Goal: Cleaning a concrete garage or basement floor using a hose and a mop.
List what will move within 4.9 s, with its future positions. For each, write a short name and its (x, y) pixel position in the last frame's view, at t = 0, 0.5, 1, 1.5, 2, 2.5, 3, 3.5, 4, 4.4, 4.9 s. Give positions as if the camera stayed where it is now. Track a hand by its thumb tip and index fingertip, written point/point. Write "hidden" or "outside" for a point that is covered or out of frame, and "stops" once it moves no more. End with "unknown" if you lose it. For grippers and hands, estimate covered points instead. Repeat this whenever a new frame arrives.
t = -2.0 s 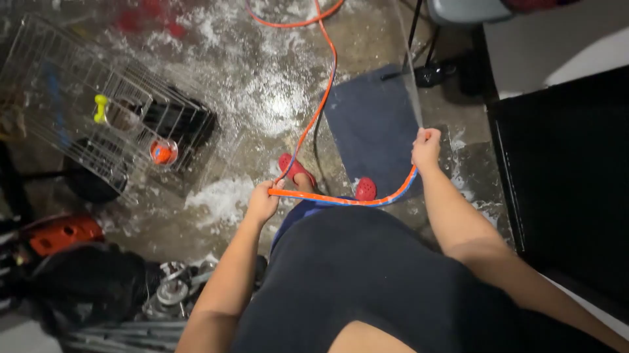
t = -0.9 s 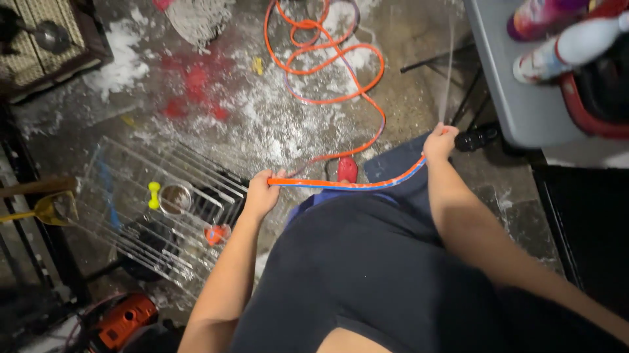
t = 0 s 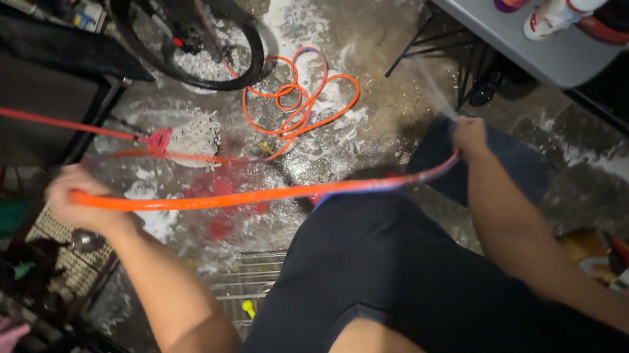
orange and blue hose: (275, 194) (310, 90) (310, 58) (328, 13) (310, 3) (283, 35) (297, 39) (296, 27) outside outside outside
left hand: (74, 167)/(82, 182) (210, 142)/(214, 137) (196, 101)/(222, 118) (232, 42)/(247, 68) (209, 45)/(226, 65) (193, 70)/(209, 92) (201, 57)/(211, 77) (210, 60)/(220, 79) (232, 8)/(243, 22) outside outside
right hand: (459, 115)/(456, 126) (436, 112)/(442, 118) (424, 38)/(431, 41) (423, 69)/(429, 71) (412, 32)/(418, 36) (385, 50)/(393, 52) (396, 73)/(403, 78) outside outside outside outside

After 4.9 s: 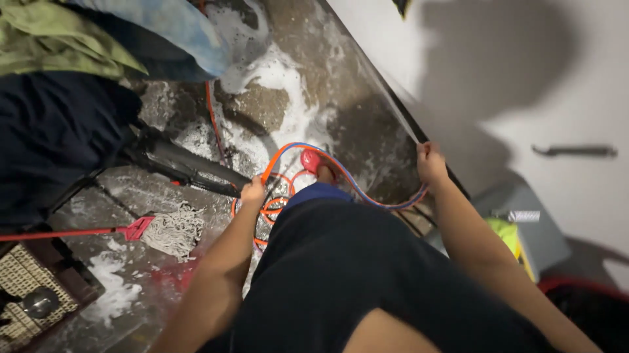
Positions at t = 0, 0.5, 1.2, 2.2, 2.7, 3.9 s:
orange and blue hose: (329, 159) (312, 107) (329, 104) (296, 120) (284, 117) (296, 122)
left hand: (263, 181)/(259, 178) (253, 167)/(246, 166) (290, 200)/(301, 207) (269, 220)/(278, 217) (288, 228)/(305, 225) (304, 215)/(313, 216)
right hand: (419, 145)/(426, 146) (398, 52)/(406, 52) outside (372, 64)/(376, 72) (334, 13)/(338, 22) (370, 3)/(364, 13)

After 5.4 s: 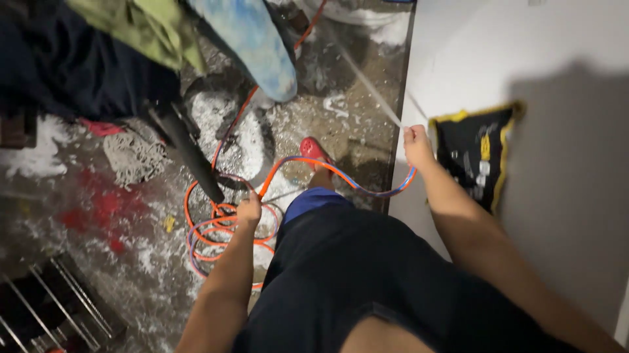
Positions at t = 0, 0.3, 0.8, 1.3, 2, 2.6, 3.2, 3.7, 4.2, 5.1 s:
orange and blue hose: (329, 167) (321, 126) (326, 94) (326, 61) (312, 103) (311, 192) (308, 220) (280, 209) (278, 193) (317, 219)
left hand: (255, 196)/(256, 199) (252, 164)/(251, 166) (265, 147)/(263, 149) (283, 147)/(295, 157) (325, 194)/(338, 202) (323, 275)/(333, 277) (360, 252)/(363, 250) (344, 216)/(346, 211) (336, 225)/(339, 220) (366, 268)/(370, 263)
right hand: (406, 127)/(409, 131) (387, 80)/(394, 83) (367, 17)/(374, 18) outside (325, 28)/(325, 21) (271, 136)/(268, 126) (252, 268)/(246, 261) (296, 276)/(292, 274) (291, 251)/(280, 252) (299, 237)/(295, 241)

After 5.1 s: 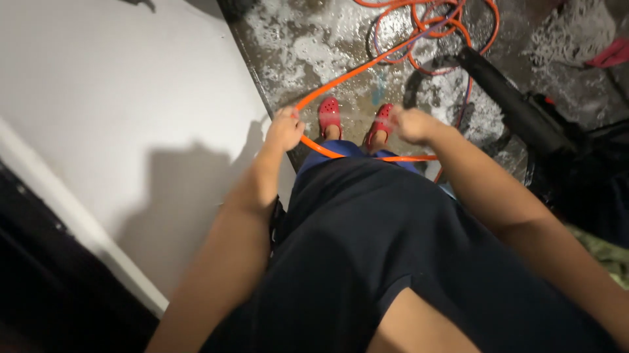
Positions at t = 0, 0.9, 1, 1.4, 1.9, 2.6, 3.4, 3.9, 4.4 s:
orange and blue hose: (385, 159) (404, 118) (415, 113) (425, 121) (414, 146) (397, 169) (431, 87) outside outside
left hand: (303, 123)/(299, 127) (300, 126)/(300, 131) (304, 125)/(304, 131) (324, 169)/(320, 171) (316, 173)/(317, 175) (324, 150)/(318, 151) outside outside outside
right hand: (396, 129)/(395, 117) (387, 50)/(396, 44) (395, 37)/(404, 31) (395, 94)/(398, 86) (392, 105)/(398, 97) (428, 116)/(435, 114) (598, 65)/(581, 76) outside/(608, 44) outside

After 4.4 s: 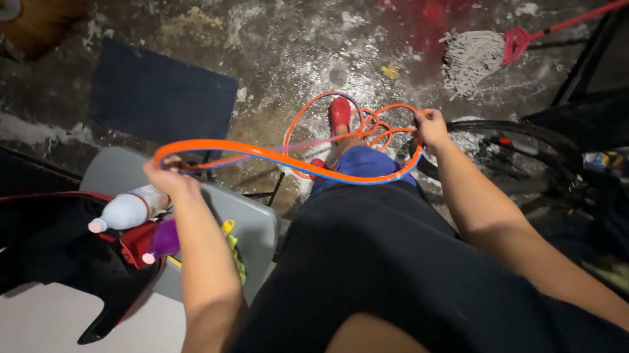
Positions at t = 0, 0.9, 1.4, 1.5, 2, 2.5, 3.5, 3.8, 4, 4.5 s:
orange and blue hose: (293, 163) (222, 46) (97, 46) (66, 39) outside outside outside outside outside outside
left hand: (150, 158)/(164, 161) (125, 99)/(138, 105) outside/(0, 121) outside outside outside outside outside outside outside
right hand: (416, 115)/(419, 115) (336, 73)/(337, 76) (230, 16)/(240, 15) (206, 6)/(218, 6) outside outside outside outside outside outside

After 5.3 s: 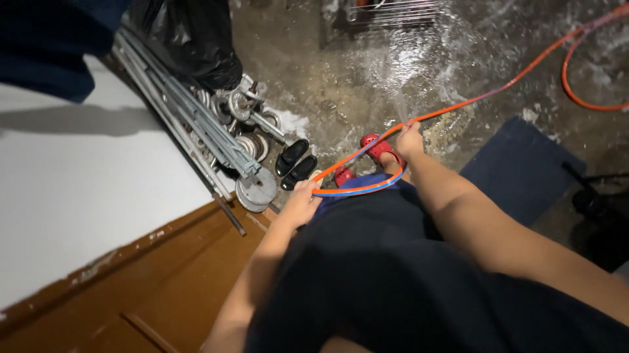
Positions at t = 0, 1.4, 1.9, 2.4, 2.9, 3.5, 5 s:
orange and blue hose: (364, 189) (364, 211) (357, 211) (344, 201) (354, 202) (409, 208) outside
left hand: (320, 195)/(317, 188) (318, 210)/(318, 201) (313, 211)/(315, 203) (303, 211)/(303, 204) (308, 209)/(307, 202) (364, 185)/(366, 177) (571, 9)/outside
right hand: (405, 126)/(410, 124) (393, 154)/(400, 150) (383, 154)/(389, 150) (361, 124)/(367, 120) (384, 142)/(392, 141) (458, 167)/(466, 166) outside

